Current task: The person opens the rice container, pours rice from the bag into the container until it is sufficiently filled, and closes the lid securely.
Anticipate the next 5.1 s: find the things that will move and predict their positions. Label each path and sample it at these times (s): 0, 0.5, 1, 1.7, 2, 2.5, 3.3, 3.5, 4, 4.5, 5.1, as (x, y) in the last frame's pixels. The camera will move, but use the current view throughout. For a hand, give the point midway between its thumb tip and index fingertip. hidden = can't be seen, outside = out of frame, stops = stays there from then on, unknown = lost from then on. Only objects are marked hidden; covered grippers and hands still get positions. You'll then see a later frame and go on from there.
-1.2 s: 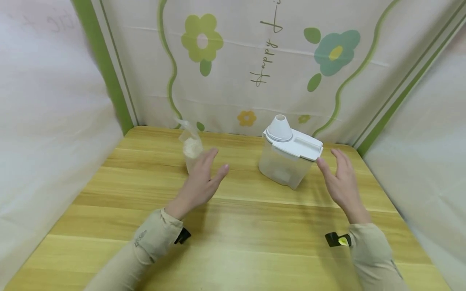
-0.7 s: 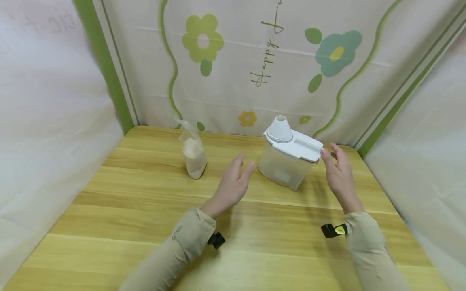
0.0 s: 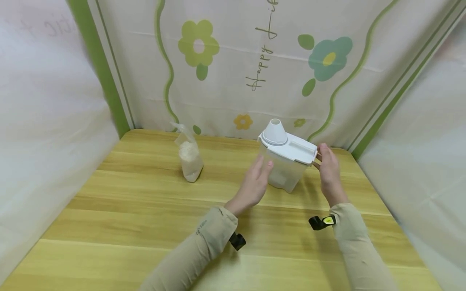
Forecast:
translucent rice container with white lid: (285, 159) (285, 160) (284, 161) (279, 163) (276, 164) (273, 165) (262, 166) (261, 166) (259, 167) (252, 172) (250, 183)
left hand: (268, 157) (277, 159) (275, 159) (270, 159) (265, 158) (261, 158) (248, 157) (248, 157) (246, 157) (237, 162) (233, 178)
right hand: (320, 146) (319, 148) (315, 156) (308, 164) (301, 166) (292, 169) (276, 172) (275, 173) (273, 174) (267, 181) (269, 192)

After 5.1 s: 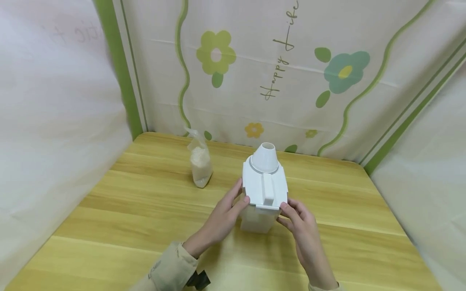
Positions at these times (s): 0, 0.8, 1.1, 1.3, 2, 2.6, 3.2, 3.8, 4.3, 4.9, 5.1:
left hand: (246, 186) (242, 193) (239, 191) (237, 188) (235, 182) (244, 176) stops
right hand: (281, 202) (279, 204) (279, 204) (279, 204) (286, 200) (279, 192) stops

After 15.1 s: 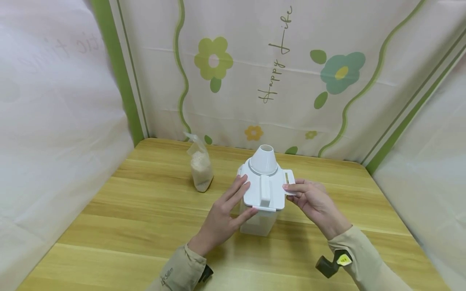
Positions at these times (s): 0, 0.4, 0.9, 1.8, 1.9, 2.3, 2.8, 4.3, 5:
left hand: (252, 198) (252, 198) (249, 192) (239, 161) (240, 161) (241, 161) (242, 161) (241, 162) (237, 167)
right hand: (285, 186) (286, 188) (289, 192) (277, 201) (277, 201) (277, 202) (276, 202) (278, 201) (284, 197)

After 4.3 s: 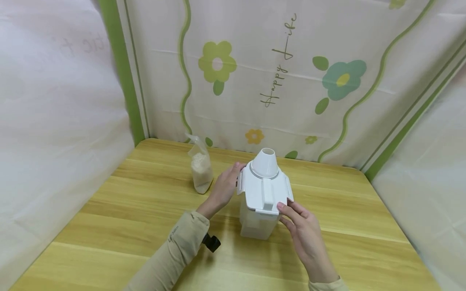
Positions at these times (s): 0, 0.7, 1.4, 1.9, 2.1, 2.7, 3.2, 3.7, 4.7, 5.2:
left hand: (243, 164) (239, 169) (236, 178) (232, 168) (232, 167) (232, 167) (228, 172) (221, 184) (220, 188) (220, 189)
right hand: (279, 204) (285, 200) (290, 194) (293, 209) (291, 212) (288, 206) (283, 197) (281, 190) (284, 192) (285, 193)

